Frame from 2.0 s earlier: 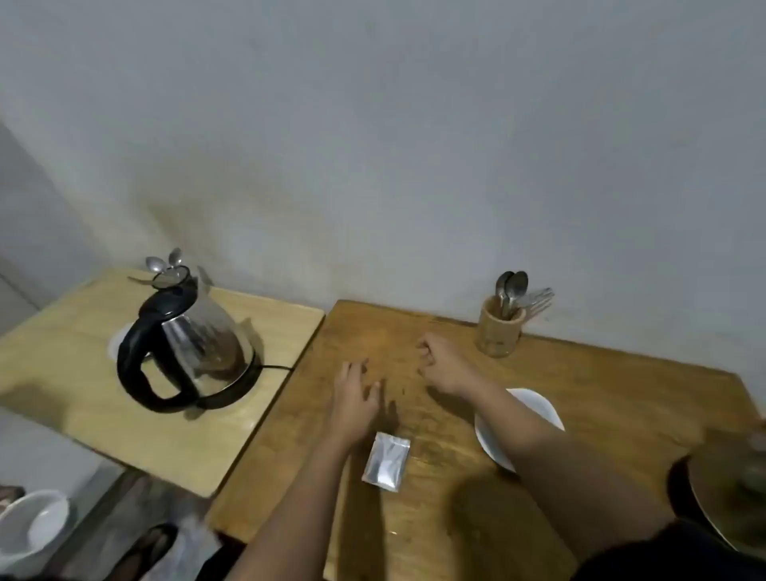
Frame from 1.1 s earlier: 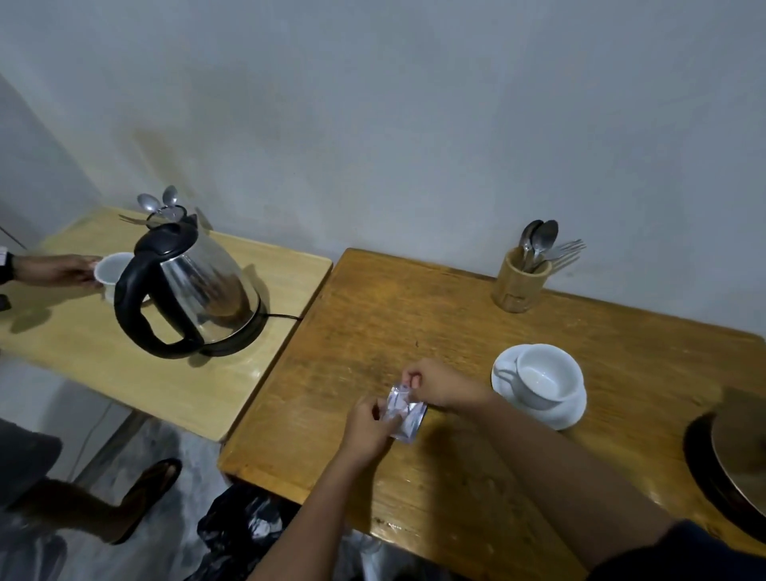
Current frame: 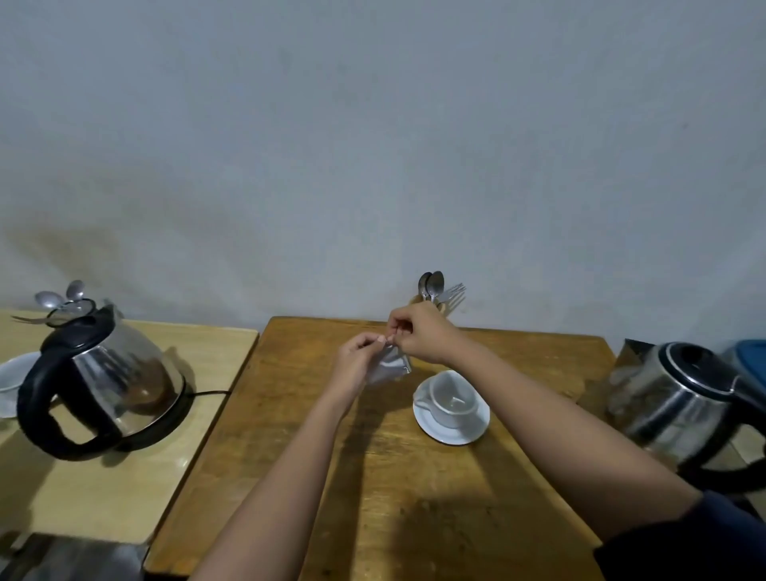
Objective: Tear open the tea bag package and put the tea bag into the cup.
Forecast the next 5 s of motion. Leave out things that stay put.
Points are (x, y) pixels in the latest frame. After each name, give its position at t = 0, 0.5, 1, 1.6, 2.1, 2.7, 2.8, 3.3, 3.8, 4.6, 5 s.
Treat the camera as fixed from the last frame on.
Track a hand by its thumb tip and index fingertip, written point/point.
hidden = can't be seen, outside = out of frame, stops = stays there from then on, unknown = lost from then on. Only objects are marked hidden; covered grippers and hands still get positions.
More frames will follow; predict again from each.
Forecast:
silver foil sachet: (389, 365) (374, 369) (352, 376) (332, 370) (325, 368) (331, 388) (340, 380) (430, 349) (484, 370) (458, 379) (461, 383)
narrow silver foil strip: hidden hidden hidden hidden (391, 450) (370, 464) stops
left hand: (384, 339)/(392, 343) (372, 354)/(379, 349) (357, 358)/(360, 360) (329, 351)/(326, 357) (316, 350)/(320, 347) (322, 370)/(326, 365) (331, 363)/(334, 358) (417, 339)/(419, 339) (473, 373)/(475, 350) (455, 390)/(453, 390) (448, 383)/(451, 379)
right hand: (399, 337)/(391, 342) (391, 352)/(388, 358) (377, 379)/(366, 380) (378, 387)/(356, 388) (391, 427)/(380, 437) (369, 437)/(363, 427) (356, 416)/(355, 406) (436, 361)/(435, 362) (488, 376)/(492, 375) (471, 372)/(466, 376) (476, 376)/(465, 375)

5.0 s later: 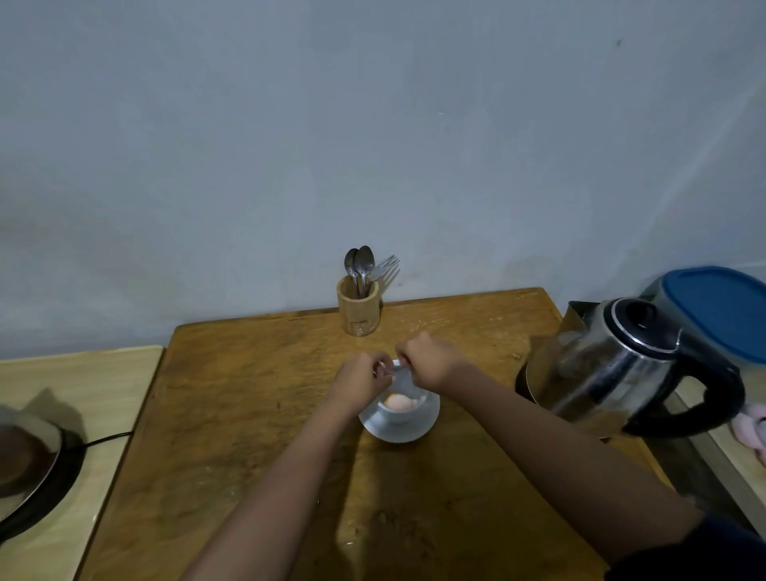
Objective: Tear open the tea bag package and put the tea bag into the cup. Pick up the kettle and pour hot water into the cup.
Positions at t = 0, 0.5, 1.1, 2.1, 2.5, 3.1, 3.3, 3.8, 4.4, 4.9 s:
silver foil sachet: (402, 377) (401, 378) (401, 372) (361, 384) (311, 469) (308, 489) (311, 489) (318, 491) stops
steel electric kettle with black handle: (608, 368) (608, 368) (608, 368) (608, 368) (608, 368) (608, 368) (608, 368) (608, 368) (608, 368) (589, 374)
left hand: (389, 377)/(392, 371) (388, 374)/(394, 370) (390, 370)/(393, 365) (350, 377)/(348, 366) (303, 466)/(295, 463) (303, 485)/(293, 473) (295, 489)/(287, 472) (342, 388)/(346, 390) (365, 391)/(370, 389) (365, 392)/(371, 391)
right hand: (418, 365)/(406, 366) (423, 367)/(415, 377) (415, 372)/(419, 382) (379, 366)/(373, 366) (331, 437)/(323, 446) (329, 473)/(326, 462) (331, 473)/(329, 466) (541, 287)/(535, 287) (763, 376)/(707, 384) (726, 399)/(690, 406)

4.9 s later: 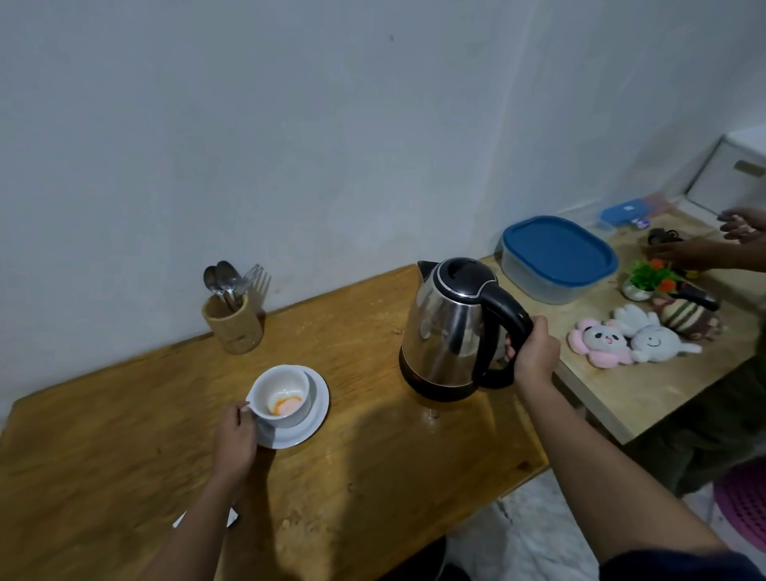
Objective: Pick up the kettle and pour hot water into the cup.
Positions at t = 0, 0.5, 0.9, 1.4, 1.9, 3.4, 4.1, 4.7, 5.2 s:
steel electric kettle with black handle: (451, 328) (428, 302) (373, 344) (358, 358) (361, 362) (366, 345) stops
right hand: (532, 320)/(509, 333) (490, 252)/(476, 281) (385, 262)/(407, 293) (322, 277)/(353, 301) (306, 287)/(339, 310) (306, 270)/(341, 298) (306, 273)/(340, 303) (302, 278)/(337, 307) (300, 279)/(337, 307)

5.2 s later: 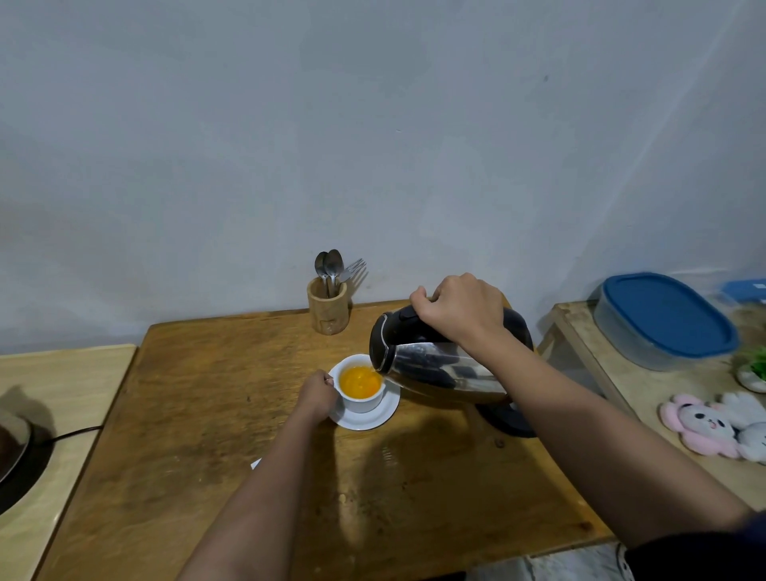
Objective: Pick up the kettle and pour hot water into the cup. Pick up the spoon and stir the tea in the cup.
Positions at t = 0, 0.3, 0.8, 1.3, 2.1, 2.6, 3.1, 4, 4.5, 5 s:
steel electric kettle with black handle: (448, 356) (448, 358) (440, 367) (453, 363) (535, 332) (531, 348) (530, 361) (559, 362) stops
left hand: (330, 380)/(334, 385) (330, 379)/(333, 385) (330, 379)/(336, 385) (329, 382)/(330, 381) (329, 380)/(331, 379) (329, 379)/(333, 377) (329, 380)/(331, 377) (343, 380)/(351, 383) (336, 380)/(343, 379) (332, 381)/(340, 385)
right hand: (419, 282)/(443, 315) (417, 285)/(444, 317) (434, 287)/(457, 321) (512, 290)/(510, 320) (635, 317)/(616, 336) (641, 347)/(625, 362) (654, 372)/(633, 371) (437, 276)/(427, 276) (325, 283)/(330, 290) (317, 283)/(322, 290)

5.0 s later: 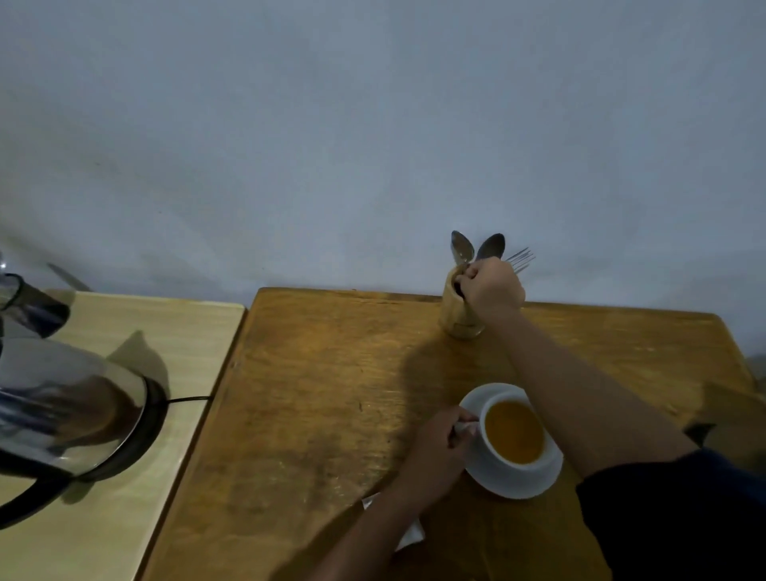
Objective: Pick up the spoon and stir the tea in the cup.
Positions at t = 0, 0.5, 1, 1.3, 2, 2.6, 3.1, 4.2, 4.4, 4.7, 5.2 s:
metal spoon: (466, 268) (492, 263) (577, 422) (588, 440) (541, 431) (549, 418) (548, 418) (545, 447) (548, 439) (528, 429) (535, 428)
right hand: (462, 273)/(466, 282) (487, 264)/(498, 279) (603, 417)/(599, 435) (614, 420)/(595, 431) (540, 428)/(533, 426) (537, 378)/(540, 391) (562, 373)/(561, 390) (524, 422)/(522, 426) (531, 410)/(523, 413) (521, 412)/(511, 411) (532, 410)/(521, 409)

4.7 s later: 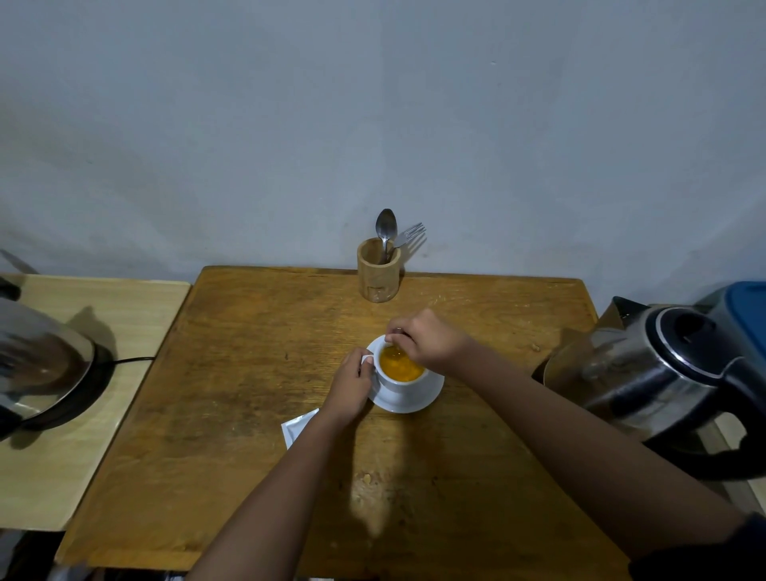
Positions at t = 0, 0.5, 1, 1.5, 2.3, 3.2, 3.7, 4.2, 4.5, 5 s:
metal spoon: (394, 346) (398, 345) (410, 353) (391, 357) (410, 346) (406, 349) (389, 357) (405, 345) (393, 359) (417, 362)
right hand: (388, 334)/(386, 338) (395, 331)/(394, 336) (402, 342)/(400, 345) (396, 356)/(395, 360) (424, 316)/(422, 333) (397, 332)/(398, 335) (387, 347)/(394, 357) (403, 339)/(406, 345) (392, 354)/(393, 360) (415, 353)/(412, 357)

